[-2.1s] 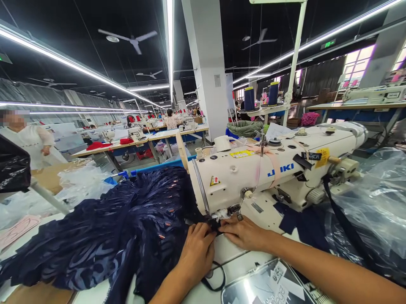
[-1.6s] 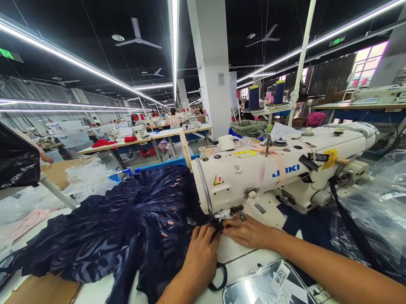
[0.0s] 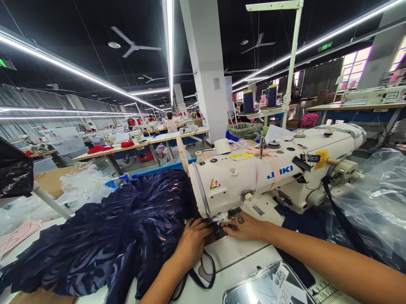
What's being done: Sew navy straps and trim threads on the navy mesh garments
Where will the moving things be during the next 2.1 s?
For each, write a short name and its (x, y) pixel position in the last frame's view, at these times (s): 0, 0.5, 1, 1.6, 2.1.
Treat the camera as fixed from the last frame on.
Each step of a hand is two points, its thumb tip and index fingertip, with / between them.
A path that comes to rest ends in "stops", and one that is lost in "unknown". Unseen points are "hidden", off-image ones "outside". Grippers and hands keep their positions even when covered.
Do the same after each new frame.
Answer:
left hand: (200, 238)/(215, 232) (208, 241)/(209, 227) (202, 236)/(209, 229) (203, 233)/(209, 227) (204, 229)/(210, 223)

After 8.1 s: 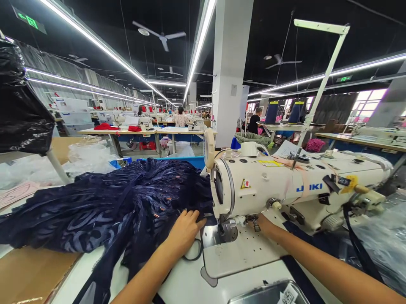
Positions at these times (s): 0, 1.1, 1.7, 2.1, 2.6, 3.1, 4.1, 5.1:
navy mesh garment with straps: (187, 218) (179, 225) (192, 245) (179, 247) (173, 241) (180, 241) (168, 238) (172, 244)
left hand: (194, 224)/(206, 220) (167, 242)/(176, 246) (199, 254)/(192, 248) (187, 245)/(184, 238) (180, 243)/(175, 241) (186, 241)/(184, 239) (156, 237)/(159, 229) (168, 234)/(162, 238)
right hand: (236, 212)/(233, 207) (258, 219)/(261, 216) (223, 242)/(222, 251) (223, 242)/(227, 250) (184, 247)/(178, 238) (190, 240)/(184, 240) (189, 237)/(184, 230) (183, 249)/(186, 255)

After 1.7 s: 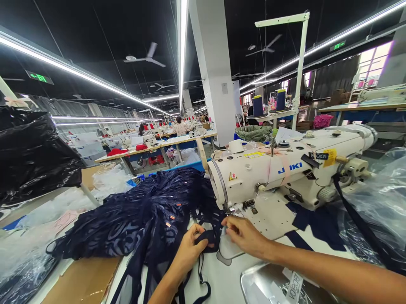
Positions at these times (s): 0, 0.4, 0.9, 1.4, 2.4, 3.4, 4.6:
navy mesh garment with straps: (204, 235) (194, 238) (189, 234) (195, 233) (184, 232) (188, 236) (141, 269)
left hand: (210, 240)/(204, 237) (199, 235)/(197, 231) (194, 234)/(190, 234) (198, 232)/(198, 232) (174, 232)/(176, 226) (183, 229)/(179, 232) (73, 303)/(75, 280)
right hand: (230, 229)/(231, 236) (231, 230)/(235, 235) (199, 238)/(193, 232) (204, 232)/(198, 233) (201, 230)/(197, 225) (197, 238)/(200, 242) (203, 237)/(198, 221)

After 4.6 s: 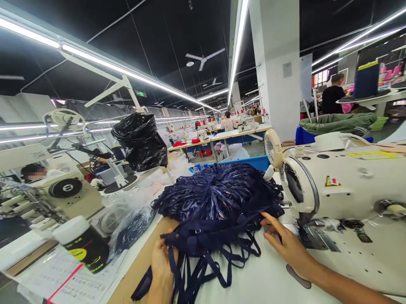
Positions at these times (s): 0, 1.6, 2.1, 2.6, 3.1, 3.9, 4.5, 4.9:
navy mesh garment with straps: (209, 236) (205, 231) (222, 229) (240, 226) (236, 218) (203, 238) (206, 236) (207, 236)
right hand: (268, 233)/(260, 215) (249, 199)/(243, 204) (260, 233)/(250, 221) (325, 237)/(313, 230) (349, 236)/(340, 236) unknown

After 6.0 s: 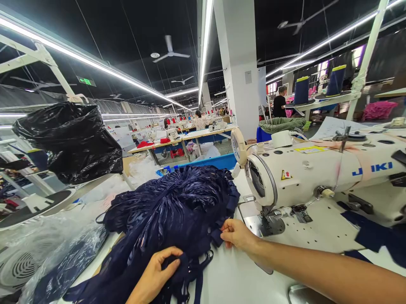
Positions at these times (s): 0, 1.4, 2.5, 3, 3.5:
navy mesh garment with straps: (174, 253) (200, 241) (198, 249) (198, 248) (162, 303)
left hand: (179, 260)/(183, 262) (225, 221)/(225, 230) (219, 236)/(226, 221) (217, 234)/(224, 226) outside
right hand: (220, 237)/(221, 233) (226, 248)/(221, 246) (226, 244)/(220, 245) (235, 218)/(231, 207) (227, 252)/(224, 260)

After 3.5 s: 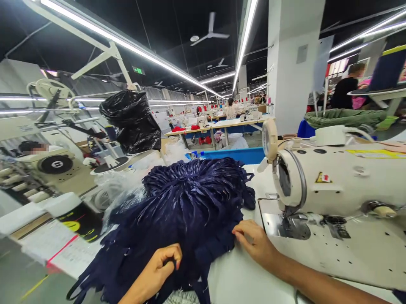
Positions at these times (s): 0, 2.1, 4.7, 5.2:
navy mesh garment with straps: (181, 249) (181, 269) hidden hidden
right hand: (238, 232)/(233, 238) (244, 237)/(230, 224) unknown

